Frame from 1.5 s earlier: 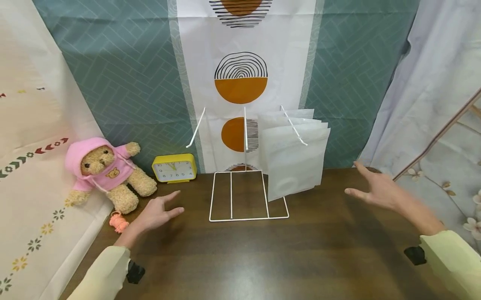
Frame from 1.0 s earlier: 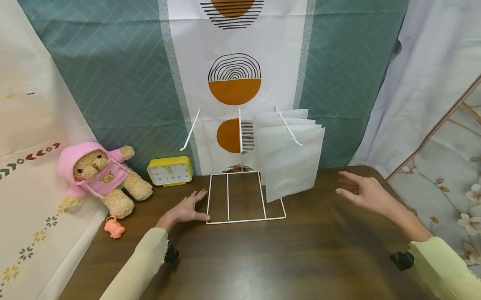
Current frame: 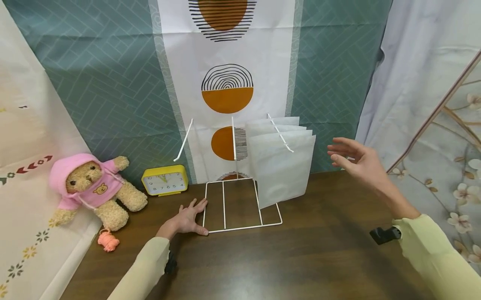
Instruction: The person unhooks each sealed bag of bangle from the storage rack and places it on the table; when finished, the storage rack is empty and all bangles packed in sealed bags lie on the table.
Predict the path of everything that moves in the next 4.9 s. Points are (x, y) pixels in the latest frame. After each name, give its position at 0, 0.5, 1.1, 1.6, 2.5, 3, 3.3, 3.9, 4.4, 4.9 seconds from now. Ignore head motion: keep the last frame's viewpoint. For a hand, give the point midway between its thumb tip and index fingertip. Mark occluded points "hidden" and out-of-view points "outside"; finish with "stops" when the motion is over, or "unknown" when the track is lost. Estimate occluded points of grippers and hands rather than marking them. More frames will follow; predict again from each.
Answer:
sealed bag with pale bangle: (282, 171) (282, 171) (284, 170) (286, 172) (286, 174) (286, 173) (286, 175) (291, 181) (295, 183) (311, 181)
right hand: (330, 149) (321, 137) (313, 138) (303, 142) (298, 143) (295, 144) (295, 145) (299, 150) (305, 150) (324, 149)

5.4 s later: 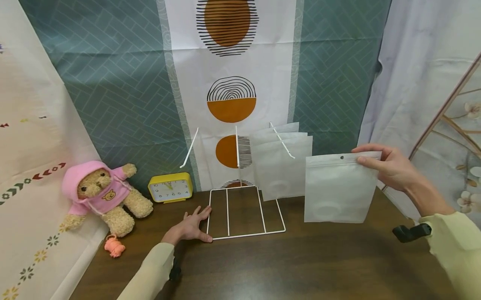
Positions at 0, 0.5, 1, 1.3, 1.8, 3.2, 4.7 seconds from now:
sealed bag with pale bangle: (340, 188) (357, 194) (352, 192) (348, 191) (347, 202) (342, 209) (343, 213)
right hand: (354, 158) (369, 166) (364, 162) (358, 159) (347, 168) (337, 175) (319, 145)

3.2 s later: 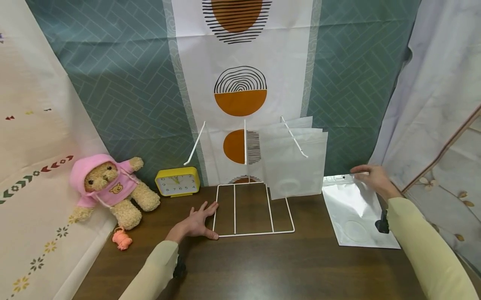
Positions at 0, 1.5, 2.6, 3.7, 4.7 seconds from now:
sealed bag with pale bangle: (357, 211) (367, 228) stops
right hand: (353, 174) (335, 142) (319, 136) (305, 137) (307, 138)

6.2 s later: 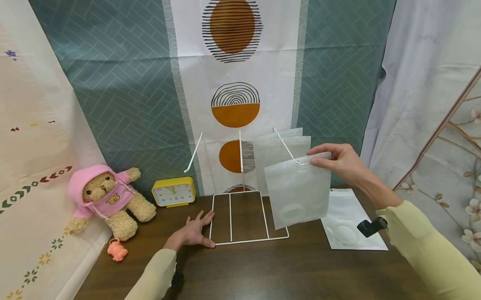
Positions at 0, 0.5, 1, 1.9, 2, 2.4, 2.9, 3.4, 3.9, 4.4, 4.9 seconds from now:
sealed bag with pale bangle: (299, 192) (304, 194) (317, 201) (349, 227) (353, 231) (373, 251) (396, 274) (383, 271) (378, 281) (378, 288) (379, 293)
right hand: (308, 158) (314, 161) (331, 169) (369, 195) (374, 200) (397, 219) (411, 227) (393, 221) (385, 233) (382, 243) (379, 250)

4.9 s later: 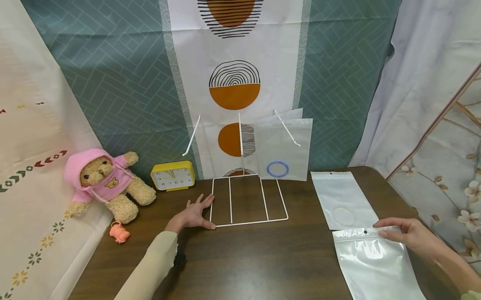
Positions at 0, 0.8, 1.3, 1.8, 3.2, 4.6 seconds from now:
right hand: (376, 230) (374, 234) (374, 236) (376, 230) (327, 143) (300, 122)

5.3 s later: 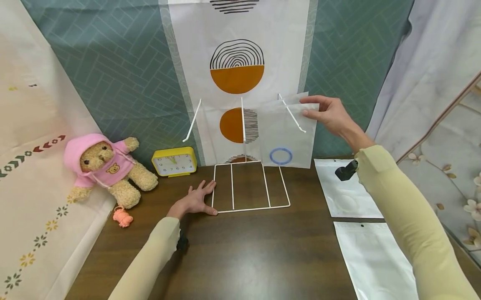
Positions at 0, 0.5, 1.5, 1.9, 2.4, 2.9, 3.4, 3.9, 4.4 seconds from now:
sealed bag with blue bangle: (287, 137) (287, 137) (288, 141) (290, 143) (293, 149) (297, 155) (301, 160) (304, 163) (307, 169)
right hand: (299, 107) (296, 107) (298, 109) (300, 111) (302, 115) (305, 120) (310, 124) (313, 127) (320, 133)

